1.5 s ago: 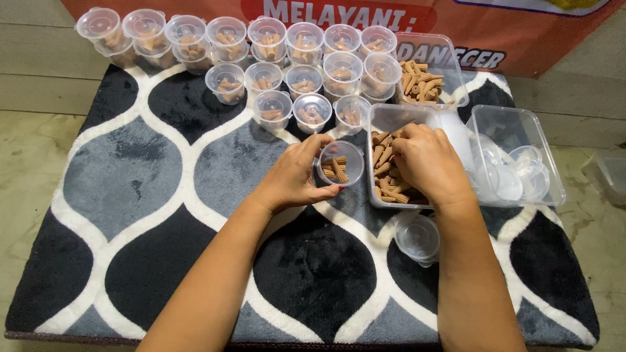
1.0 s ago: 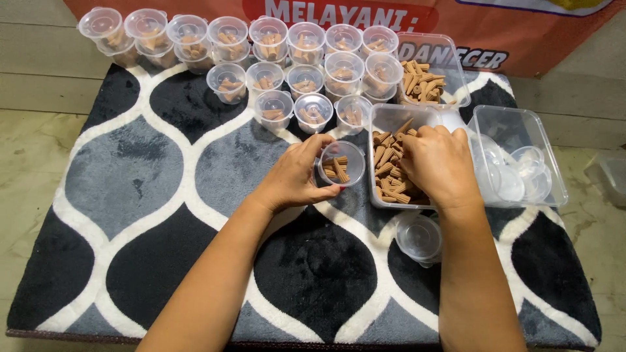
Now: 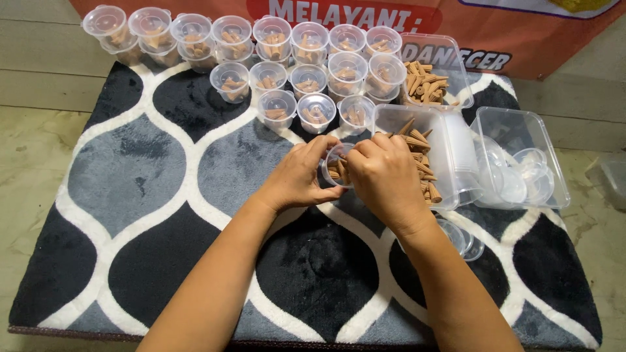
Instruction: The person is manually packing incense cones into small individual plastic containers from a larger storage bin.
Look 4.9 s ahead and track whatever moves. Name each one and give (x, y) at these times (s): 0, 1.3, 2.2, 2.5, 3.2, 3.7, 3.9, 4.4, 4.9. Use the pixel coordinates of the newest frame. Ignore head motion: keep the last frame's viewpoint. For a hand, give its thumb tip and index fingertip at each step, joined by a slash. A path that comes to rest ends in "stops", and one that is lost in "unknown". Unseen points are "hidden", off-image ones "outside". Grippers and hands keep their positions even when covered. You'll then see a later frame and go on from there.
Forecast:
small clear plastic cup: (339, 166) (342, 167) (329, 149) (328, 145) (320, 145) (327, 144) (326, 142) (317, 147) (319, 147)
round clear plastic lid: hidden (418, 238) (338, 222) (330, 136) (315, 138) (328, 138) (327, 137) (317, 142) (319, 142)
brown incense cone: hidden (338, 164) (323, 147) hidden hidden hidden hidden hidden hidden
left hand: (341, 193)/(340, 146) (338, 192)/(338, 149) (330, 176)/(321, 131) (333, 171)/(317, 124) (324, 161)/(301, 125) (314, 164)/(314, 125) (293, 148)/(308, 124) (320, 138)/(307, 120) (322, 140)/(307, 124)
right hand: (353, 159)/(354, 164) (400, 257)/(418, 235) (334, 253)/(339, 225) (319, 155)/(336, 135) (295, 161)/(323, 150) (302, 155)/(330, 147) (301, 157)/(327, 149) (334, 148)/(343, 130) (332, 142)/(336, 125)

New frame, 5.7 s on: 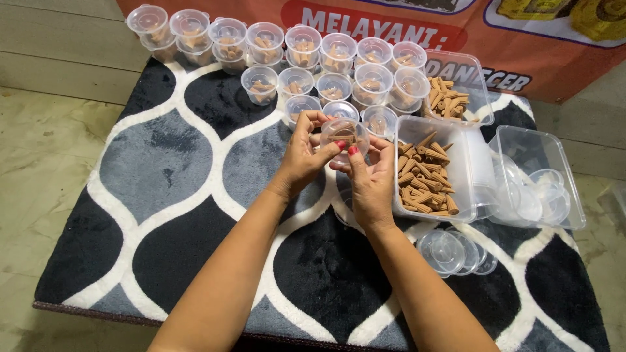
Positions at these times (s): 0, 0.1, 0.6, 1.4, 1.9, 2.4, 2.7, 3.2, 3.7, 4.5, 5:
left hand: (347, 143)/(329, 121) (342, 147)/(329, 125) (332, 150)/(329, 125) (334, 148)/(338, 134) (336, 148)/(341, 135) (336, 145)/(338, 128) (329, 135)/(335, 127) (342, 155)/(334, 128) (341, 158)/(338, 130) (339, 146)/(343, 131) (342, 152)/(341, 129)
right hand: (355, 146)/(365, 134) (352, 148)/(364, 137) (348, 148)/(360, 140) (345, 154)/(356, 149) (346, 155)/(359, 143) (357, 149)/(362, 145) (351, 150)/(358, 147) (357, 146)/(366, 137) (354, 148)/(362, 143) stops

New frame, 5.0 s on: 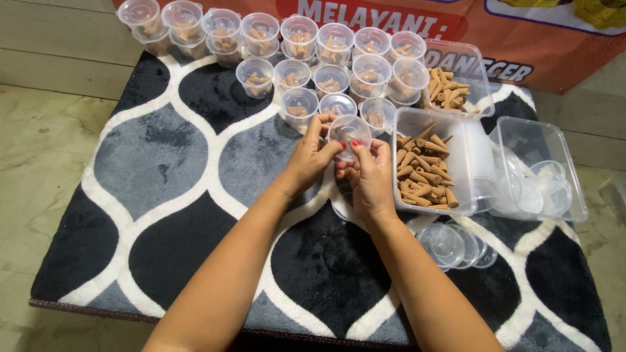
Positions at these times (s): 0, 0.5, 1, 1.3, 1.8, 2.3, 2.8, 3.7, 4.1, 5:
small clear plastic cup: (348, 141) (348, 139) (343, 142) (344, 138) (342, 142) (343, 146) (343, 144) (343, 143) (337, 148) (346, 141)
round clear plastic lid: (349, 136) (348, 134) (343, 138) (345, 134) (342, 139) (343, 143) (343, 140) (343, 139) (337, 145) (346, 138)
left hand: (339, 145)/(337, 122) (338, 146)/(332, 121) (332, 141)/(329, 124) (331, 143)/(325, 123) (331, 142)/(327, 125) (331, 141)/(330, 128) (338, 142)/(334, 124) (328, 130)/(329, 123) (324, 126)/(337, 123) (333, 140)/(331, 123)

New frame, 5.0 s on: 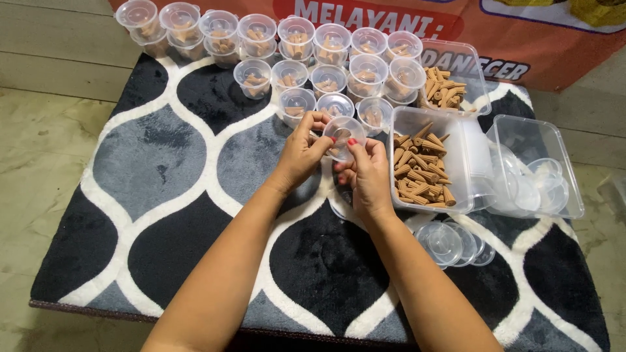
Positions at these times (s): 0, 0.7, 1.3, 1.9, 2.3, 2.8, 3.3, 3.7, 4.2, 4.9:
left hand: (331, 141)/(329, 124) (334, 140)/(337, 124) (333, 149)/(328, 125) (330, 147)/(328, 125) (336, 150)/(328, 124) (333, 147)/(330, 124) (330, 144)/(326, 125) (330, 144)/(332, 123) (325, 136)/(330, 120) (349, 172)/(345, 110)

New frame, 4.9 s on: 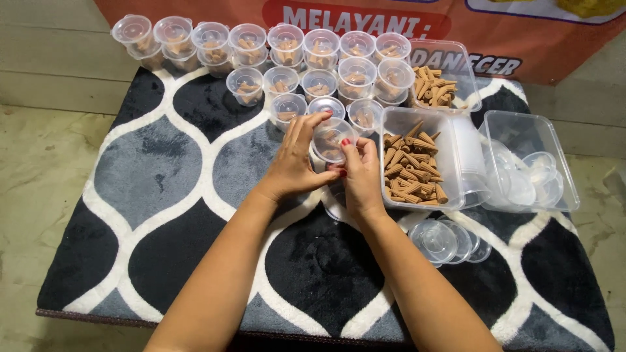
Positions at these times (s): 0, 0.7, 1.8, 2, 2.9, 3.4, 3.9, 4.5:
small clear plastic cup: (333, 145) (308, 84) (316, 74) stops
round clear plastic lid: (335, 140) (308, 78) (316, 67) stops
small clear plastic cup: hidden (473, 188) (473, 188) (473, 188) (487, 177) (342, 151) (348, 161) (350, 162)
left hand: (340, 173)/(332, 113) (328, 96)/(301, 81) (271, 139)/(266, 118) (261, 134)/(266, 111) (320, 168)/(300, 113) (348, 176)/(327, 134) (353, 184)/(336, 142) (357, 186)/(341, 143)
right hand: (345, 138)/(345, 139) (342, 140)/(338, 143) (310, 161)/(314, 166) (348, 156)/(340, 156) (525, 169)/(526, 175) (402, 149)/(405, 153) (422, 178)/(424, 181) (363, 160)/(360, 155)

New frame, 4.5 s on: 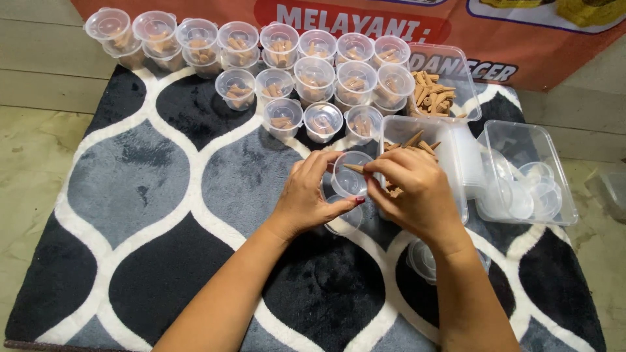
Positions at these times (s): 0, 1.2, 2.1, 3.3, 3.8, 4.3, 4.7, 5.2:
brown incense cone: (355, 168) (353, 183) (354, 182) (351, 183) stops
brown incense cone: hidden hidden (387, 156) (353, 177) (353, 177) (352, 177) (353, 177) (348, 175)
brown incense cone: hidden hidden hidden hidden hidden (414, 184) (367, 166) (350, 171)
right hand: (368, 176)/(366, 172) (410, 187)/(397, 196) (403, 166)/(386, 172) (379, 179)/(368, 178) (437, 206)/(425, 218) (442, 192)/(429, 204) (386, 186)/(378, 186) (362, 193)/(363, 193)

